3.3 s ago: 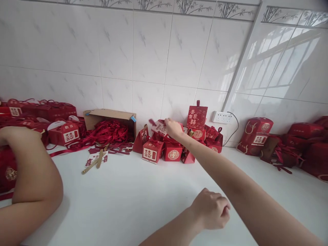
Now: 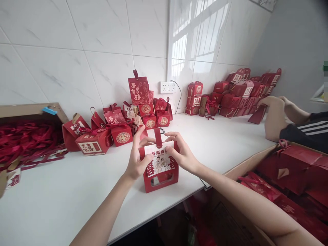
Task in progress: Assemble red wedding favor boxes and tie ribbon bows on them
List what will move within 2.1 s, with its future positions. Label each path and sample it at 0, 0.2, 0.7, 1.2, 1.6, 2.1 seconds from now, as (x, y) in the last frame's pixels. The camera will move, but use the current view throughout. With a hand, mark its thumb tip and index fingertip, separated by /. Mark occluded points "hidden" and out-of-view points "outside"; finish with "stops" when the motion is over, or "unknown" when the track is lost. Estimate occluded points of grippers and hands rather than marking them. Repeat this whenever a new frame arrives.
red favor box with window and white printed flap: (160, 169) (165, 164) (166, 167) (166, 166) (165, 166) (150, 147)
left hand: (153, 152)/(147, 128) (156, 148)/(158, 142) (157, 147)/(157, 145) (157, 148)/(157, 148) (156, 147)/(156, 147) (132, 140)/(133, 135)
right hand: (167, 146)/(164, 139) (170, 137)/(170, 140) (171, 137)/(171, 141) (171, 138)/(172, 142) (171, 138)/(170, 139) (169, 143)/(168, 134)

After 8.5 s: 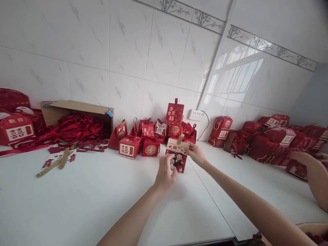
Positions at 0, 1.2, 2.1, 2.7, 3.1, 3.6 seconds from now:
red bride-and-groom favor box with gold loop: (176, 156) (203, 201) (204, 201) (203, 201) (204, 201) (221, 175)
left hand: (173, 167)/(174, 156) (200, 178)/(205, 177) (200, 176)/(206, 174) (200, 176)/(206, 173) (199, 178)/(207, 173) (204, 187)/(192, 160)
right hand: (184, 147)/(185, 149) (208, 175)/(208, 183) (209, 179)/(208, 182) (207, 179)/(209, 182) (211, 179)/(208, 182) (228, 165)/(230, 167)

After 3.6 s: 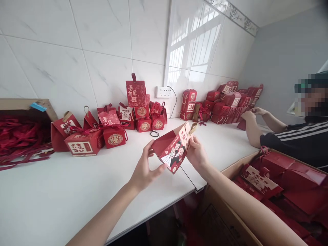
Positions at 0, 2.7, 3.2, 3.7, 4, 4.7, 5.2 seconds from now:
red bride-and-groom favor box with gold loop: (173, 148) outside (292, 139) (288, 150) stops
red favor box with gold emblem and ribbon bow: (115, 137) (115, 137) (115, 137) (115, 137) (115, 137) (133, 135) (157, 154)
right hand: (188, 135)/(189, 137) outside (267, 141)/(288, 145) unknown

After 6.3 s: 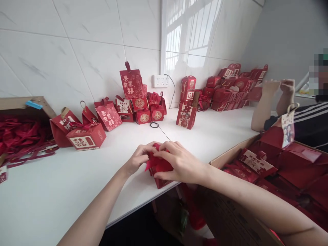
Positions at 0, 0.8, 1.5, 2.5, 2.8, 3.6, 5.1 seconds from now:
red favor box with gold emblem and ribbon bow: (161, 169) (167, 171) (178, 177) (175, 175) (173, 173) stops
left hand: (150, 162)/(159, 160) (169, 150)/(168, 154) (180, 163)/(179, 166) (179, 162)/(175, 166) (179, 162)/(175, 165) (181, 163)/(176, 166) (163, 156)/(152, 172)
right hand: (155, 176)/(154, 157) (171, 174)/(166, 173) (200, 180)/(204, 181) (200, 189)/(212, 193) (182, 193)/(185, 197) (180, 144)/(195, 162) (187, 154)/(196, 169)

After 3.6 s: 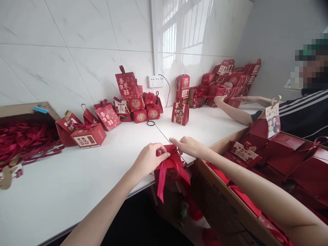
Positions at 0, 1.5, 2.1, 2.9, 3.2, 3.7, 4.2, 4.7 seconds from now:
red favor box with gold emblem and ribbon bow: (168, 165) (166, 163) (165, 163) (166, 161) (174, 151) (231, 156) (270, 171) (276, 187)
left hand: (169, 153)/(166, 156) (154, 148)/(144, 161) (152, 150)/(146, 163) (155, 153)/(152, 162) (175, 179)/(176, 183) (174, 169)/(171, 153) (160, 165)/(177, 157) (162, 166)/(177, 157)
right hand: (169, 137)/(183, 152) (174, 144)/(183, 157) (173, 150)/(181, 159) (174, 176)/(168, 144) (179, 169)/(179, 149) (251, 146)/(235, 153) (298, 167)/(275, 168) (280, 191)/(292, 182)

